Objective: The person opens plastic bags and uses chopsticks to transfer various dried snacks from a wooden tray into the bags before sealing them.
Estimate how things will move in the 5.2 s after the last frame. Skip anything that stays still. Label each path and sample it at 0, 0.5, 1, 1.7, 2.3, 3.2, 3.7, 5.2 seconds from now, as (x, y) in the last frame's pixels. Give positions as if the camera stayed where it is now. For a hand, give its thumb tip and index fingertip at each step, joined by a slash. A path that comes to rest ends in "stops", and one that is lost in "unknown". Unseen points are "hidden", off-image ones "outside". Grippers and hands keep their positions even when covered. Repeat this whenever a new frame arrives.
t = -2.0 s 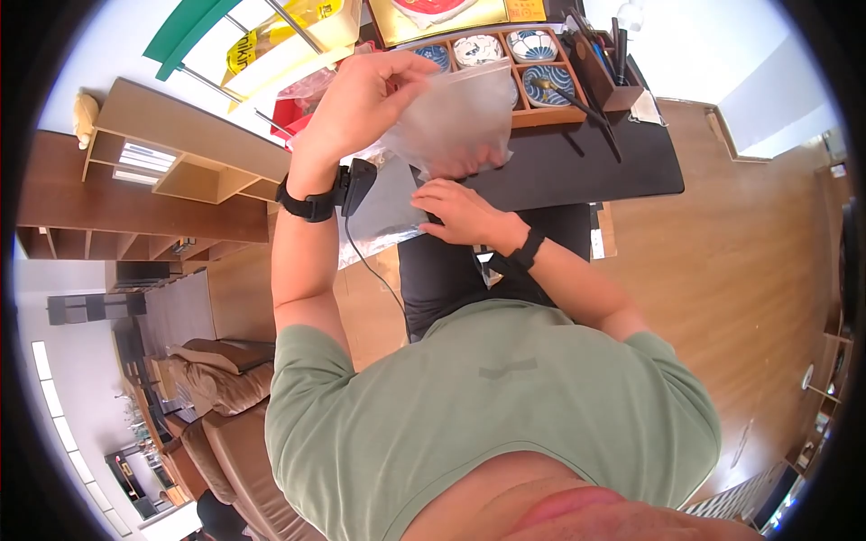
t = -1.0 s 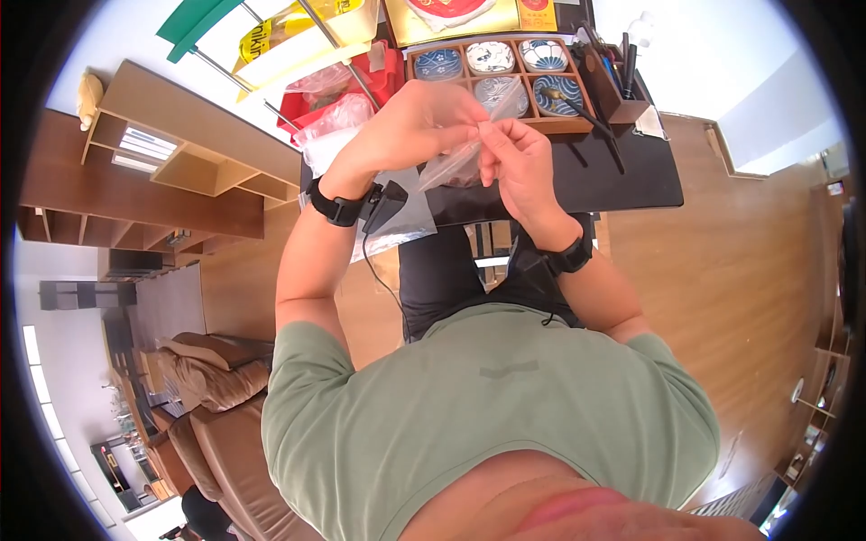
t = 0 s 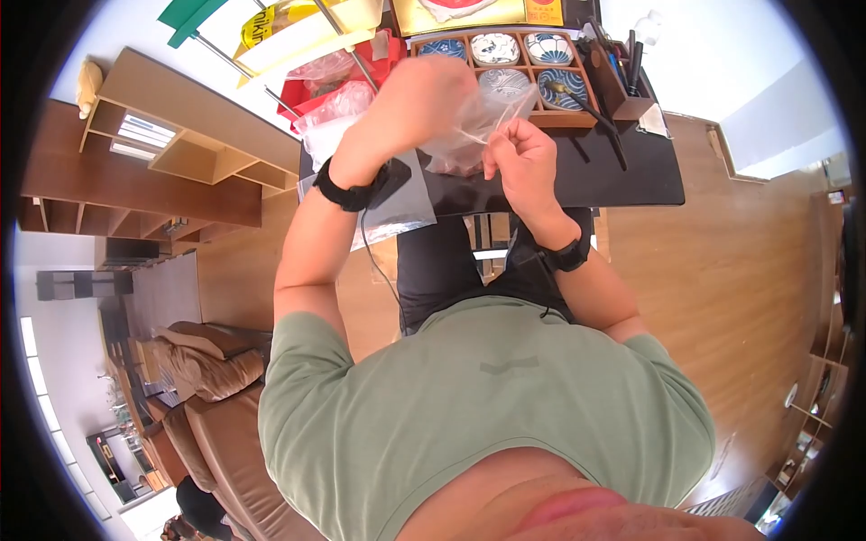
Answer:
clear plastic zip bag: (470, 133) (478, 133) (471, 124) (472, 156) (468, 167) (482, 156) (488, 156) (537, 75)
dried red dates: (456, 162) (457, 160) (484, 149) (475, 159) (466, 167) (479, 165) (477, 165) (572, 120)
left hand: (469, 90)/(468, 86) (472, 98)/(481, 78) (443, 178)/(465, 173) (419, 176)/(427, 176) (419, 199)/(429, 199) (443, 181)/(444, 176) (463, 194)/(459, 179) (465, 35)/(462, 32)
right hand: (491, 135)/(491, 149) (497, 159)/(497, 168) (513, 147)/(521, 143) (502, 161)/(523, 162) (505, 170)/(527, 170) (546, 171)/(533, 163) (625, 143)/(646, 138) (595, 93)/(583, 81)

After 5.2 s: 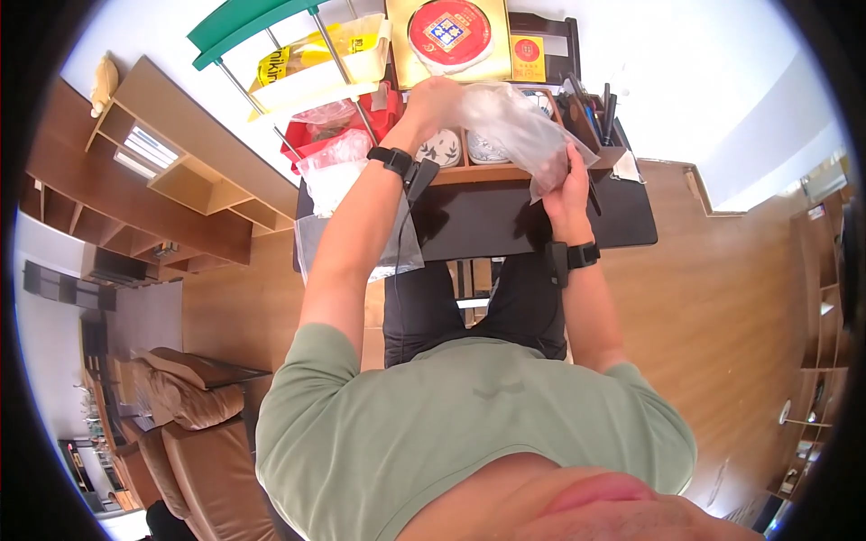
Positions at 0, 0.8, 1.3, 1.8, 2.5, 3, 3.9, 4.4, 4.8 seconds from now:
clear plastic zip bag: (520, 130) (514, 121) (509, 102) (505, 96) (495, 96) (492, 89) (488, 80) (486, 72) (484, 64)
dried red dates: (549, 170) (539, 141) (536, 115) (527, 97) (520, 83) (488, 110) stops
left hand: (457, 92)/(455, 89) (469, 114)/(486, 97) (471, 85)/(474, 82) (487, 104)/(493, 74) (489, 75)/(496, 72) (480, 59)/(488, 63) (474, 44)/(478, 49) (470, 30)/(476, 39) (468, 18)/(476, 22)
right hand: (570, 145)/(560, 135) (554, 118)/(544, 112) (555, 96)/(550, 93) (549, 83)/(538, 80) (539, 73)/(526, 79) (533, 72)/(525, 85) (535, 73)/(534, 77) (540, 51)/(537, 62) (546, 39)/(534, 50)

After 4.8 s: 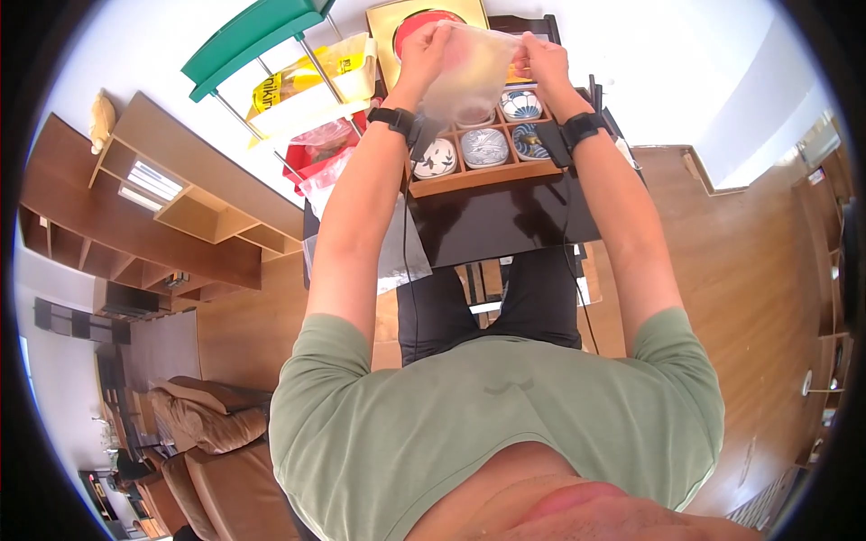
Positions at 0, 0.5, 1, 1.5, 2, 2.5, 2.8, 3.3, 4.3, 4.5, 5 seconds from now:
clear plastic zip bag: (468, 70) (508, 99) (494, 188) (484, 198) (489, 198) (500, 206) (510, 215) (501, 221) (512, 233) stops
left hand: (447, 28)/(455, 31) (483, 115)/(492, 100) (465, 204)/(483, 185) (478, 248)/(494, 220) (453, 141)/(449, 131) (462, 137)/(461, 142) (472, 159)/(468, 161) (437, 170)/(436, 171) (549, 180)/(544, 175) (545, 165)/(539, 167) (546, 174)/(533, 149)
right hand: (524, 39)/(514, 51) (556, 77)/(536, 73) (552, 162)/(541, 163) (552, 182)/(539, 179) (563, 183)/(548, 180) (573, 182)/(558, 178) (578, 183)/(562, 178) (573, 178)/(555, 178) (548, 199)/(551, 191) (555, 218)/(558, 216) (559, 233)/(558, 233)

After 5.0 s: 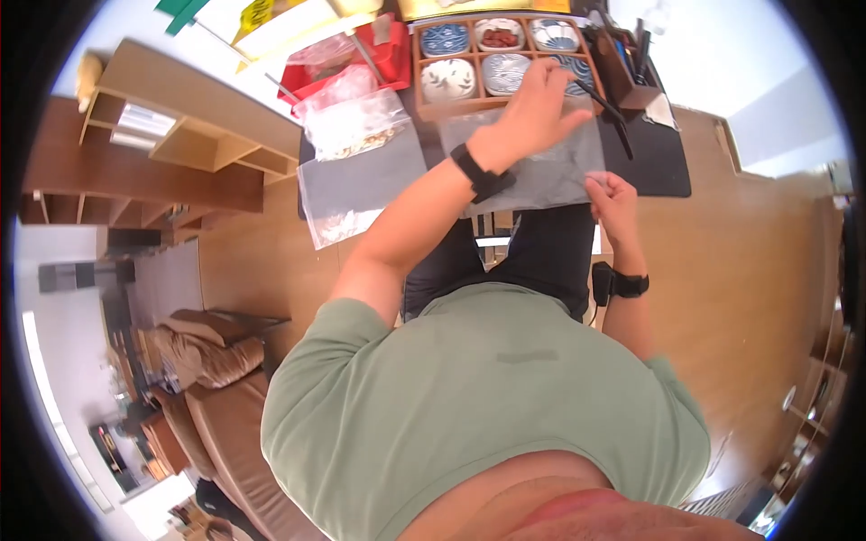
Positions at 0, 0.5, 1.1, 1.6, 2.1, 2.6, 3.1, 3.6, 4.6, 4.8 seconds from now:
clear plastic zip bag: (539, 169) (524, 168) (416, 166) (352, 192) (354, 197) (353, 182) stops
clear plastic zip bag: (355, 127) (355, 127) (355, 127) (355, 127) (342, 128) (340, 91) (347, 88) (430, 87) (497, 129) (498, 127)
pale yellow dried snack pieces: (368, 142) (368, 142) (368, 142) (368, 142) (365, 122) (361, 99) (376, 106) (423, 144) (476, 168) (478, 171)
left hand: (583, 115)/(570, 84) (498, 218)/(502, 162) (361, 230)/(387, 199) (334, 248)/(331, 215) (336, 132)/(325, 101) (309, 78)/(306, 70) (325, 66)/(327, 67) (433, 89)/(416, 82) (507, 105)/(504, 104) (507, 106)/(505, 104)
right hand: (586, 182)/(584, 182) (593, 185)/(584, 180) (492, 177)/(480, 182) (415, 185)/(421, 169) (406, 215)/(389, 186) (400, 212)/(386, 180) (391, 189)/(394, 151) (444, 133)/(442, 125) (519, 93)/(512, 102) (531, 88)/(521, 96)

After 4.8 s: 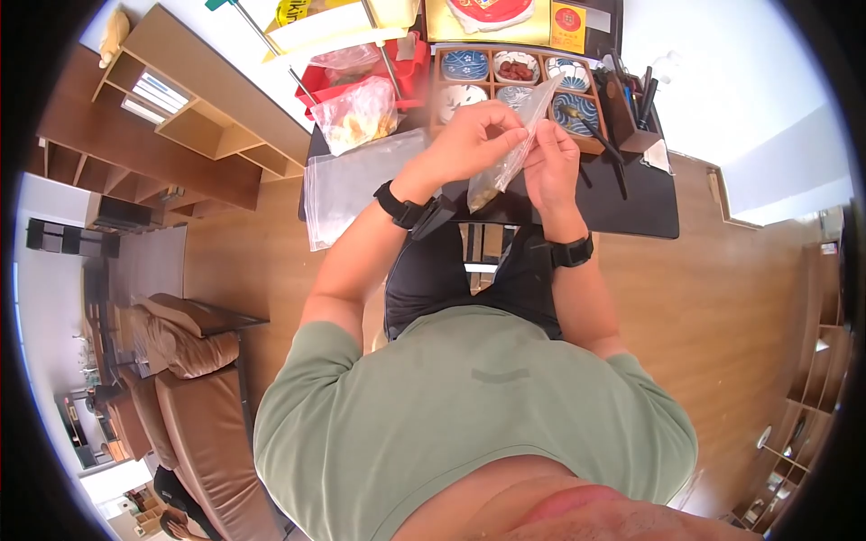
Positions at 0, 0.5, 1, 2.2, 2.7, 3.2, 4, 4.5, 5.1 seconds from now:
clear plastic zip bag: (509, 156) (514, 163) (508, 164) (512, 170) (516, 171) (523, 172) (538, 144) (550, 152) (592, 109)
pale yellow dried snack pieces: (482, 195) (484, 197) (483, 198) (483, 198) (483, 199) (491, 193) (505, 183) (539, 194) (556, 161)
left hand: (521, 137)/(519, 135) (523, 141)/(524, 139) (522, 141)/(521, 141) (529, 167)/(520, 163) (532, 158)/(528, 167) (533, 166)/(531, 163) (492, 77)/(480, 76) (545, 145)/(538, 120) (594, 100)/(631, 94)
right hand: (544, 123)/(534, 129) (535, 131)/(533, 138) (535, 131)/(530, 137) (537, 146)/(529, 156) (542, 150)/(531, 158) (547, 155)/(550, 163) (610, 147)/(598, 164) (592, 106)/(580, 120) (599, 155)/(570, 132)

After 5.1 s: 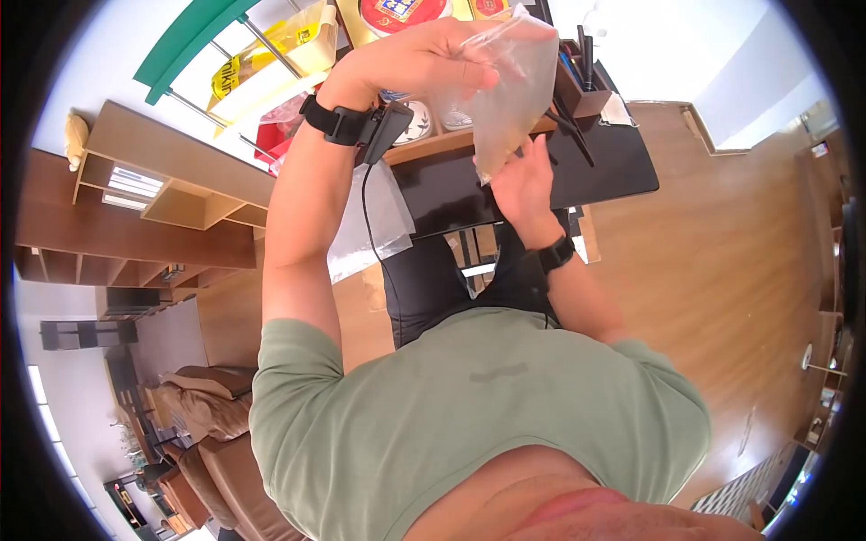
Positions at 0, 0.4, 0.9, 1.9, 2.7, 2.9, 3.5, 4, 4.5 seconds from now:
clear plastic zip bag: (511, 92) (504, 84) (512, 87) (483, 79) (470, 69) (469, 64) (459, 64) (441, 75) (434, 69)
pale yellow dried snack pieces: (498, 153) (550, 133) (576, 111) (540, 59) (458, 111) (460, 111) (453, 116) stops
left hand: (493, 86)/(535, 64) (447, 76)/(445, 74) (461, 49)/(468, 53) (423, 61)/(427, 61) (417, 76)/(420, 76) (421, 83)/(420, 81) (418, 86)/(403, 77) (431, 15)/(439, 11) (405, 18)/(410, 16)
right hand: (542, 133)/(508, 119) (551, 105)/(556, 95) (561, 98)/(574, 92) (524, 50)/(538, 47) (499, 22)/(521, 26) (489, 17)/(511, 18) (470, 16)/(494, 11) (447, 38)/(457, 13) (482, 51)/(485, 37)

